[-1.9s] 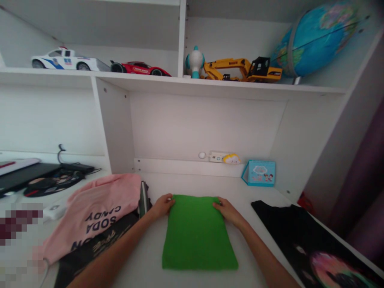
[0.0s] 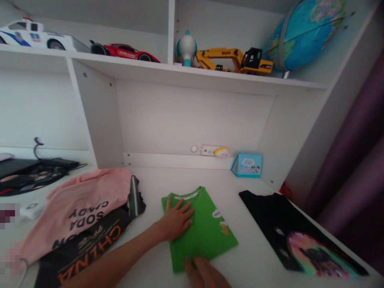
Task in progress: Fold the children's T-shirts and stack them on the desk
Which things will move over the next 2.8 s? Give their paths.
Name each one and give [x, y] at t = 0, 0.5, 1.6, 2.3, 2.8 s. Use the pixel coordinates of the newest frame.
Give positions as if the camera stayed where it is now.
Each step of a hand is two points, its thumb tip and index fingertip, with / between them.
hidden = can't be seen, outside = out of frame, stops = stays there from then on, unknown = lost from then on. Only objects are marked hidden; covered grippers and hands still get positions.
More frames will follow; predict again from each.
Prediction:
green T-shirt: [199, 227] [194, 227] [195, 224] [200, 231] [235, 219]
left hand: [193, 223]/[197, 212] [189, 228]/[178, 199] [191, 266]/[192, 227] [179, 219]/[176, 205] [208, 213]/[204, 196]
right hand: [195, 281]/[185, 262] [198, 218]/[206, 199] [198, 269]/[202, 232] [220, 228]/[220, 220] [253, 211]/[250, 209]

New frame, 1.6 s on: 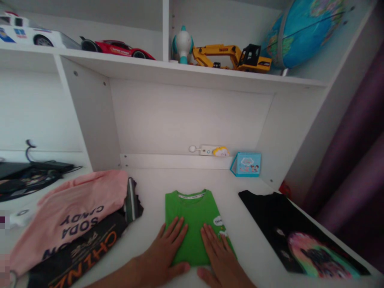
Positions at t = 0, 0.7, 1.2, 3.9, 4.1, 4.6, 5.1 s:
green T-shirt: [194, 228] [204, 241] [263, 236] hidden [315, 253] stops
pink T-shirt with black lettering: [72, 213] [72, 213] [72, 213] [83, 211] [102, 187] [208, 246] [217, 246]
left hand: [190, 272]/[191, 230] [177, 222]/[174, 207] [207, 215]/[203, 197] [97, 174]/[97, 175] [160, 188]/[166, 186] [178, 237]/[184, 238] [214, 264]/[230, 241]
right hand: [197, 274]/[201, 234] [220, 229]/[219, 222] [252, 212]/[249, 210] unknown

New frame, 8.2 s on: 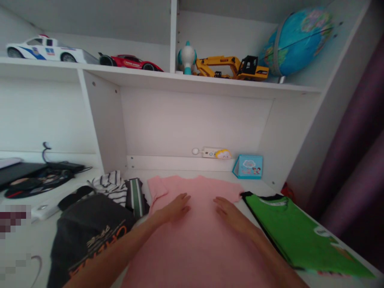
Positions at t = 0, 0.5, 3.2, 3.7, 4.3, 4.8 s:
pink T-shirt with black lettering: [201, 236] [192, 231] [214, 229] stops
left hand: [190, 209]/[192, 198] [147, 184]/[146, 184] [191, 166]/[192, 168] [189, 182]/[189, 179] [191, 192]/[187, 182] [191, 193]/[188, 182]

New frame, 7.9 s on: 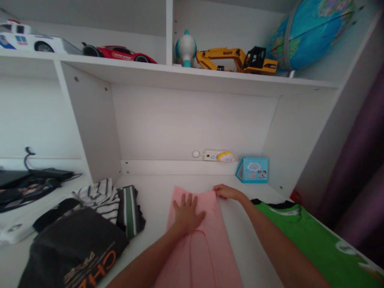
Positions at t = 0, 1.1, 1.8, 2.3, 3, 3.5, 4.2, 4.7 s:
pink T-shirt with black lettering: [197, 240] [197, 249] [200, 255] [200, 258] [199, 262] [202, 235] [212, 257] [219, 260]
left hand: [205, 212]/[197, 197] [197, 206]/[186, 191] outside unknown
right hand: [214, 194]/[215, 195] [206, 206]/[206, 196] unknown

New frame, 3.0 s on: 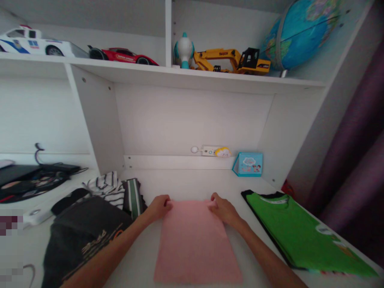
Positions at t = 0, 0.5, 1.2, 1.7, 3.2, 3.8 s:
pink T-shirt with black lettering: [195, 241] [196, 219] [206, 234] [213, 237] [213, 238] [236, 234]
left hand: [169, 204]/[169, 205] [172, 185]/[173, 184] [197, 264]/[210, 245] [189, 226]/[192, 213] [189, 229]/[186, 216] [209, 223]/[204, 201]
right hand: [213, 206]/[212, 202] [219, 186]/[223, 187] [229, 228]/[218, 222] [215, 283]/[203, 263] [238, 240]/[238, 237] [253, 223]/[250, 206]

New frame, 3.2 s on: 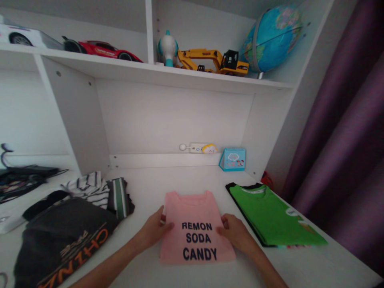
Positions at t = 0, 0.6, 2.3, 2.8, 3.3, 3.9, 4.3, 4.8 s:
pink T-shirt with black lettering: [196, 229] [214, 222] [280, 216] [270, 212] [248, 223] stops
white T-shirt with black stripes: [89, 188] [89, 188] [89, 188] [88, 191] [147, 177] [173, 188] [203, 151] [206, 123]
left hand: [174, 223]/[173, 212] [192, 215]/[189, 196] [211, 219]/[211, 208] [99, 188]/[92, 190] [149, 131]/[153, 131] [162, 170]/[167, 166] [149, 135]/[150, 138] [81, 56]/[83, 43]
right hand: [221, 229]/[221, 228] [232, 213]/[231, 198] [252, 213]/[248, 202] [234, 195]/[231, 189] [186, 176]/[192, 149] [208, 147]/[213, 148] [234, 90]/[242, 85] unknown

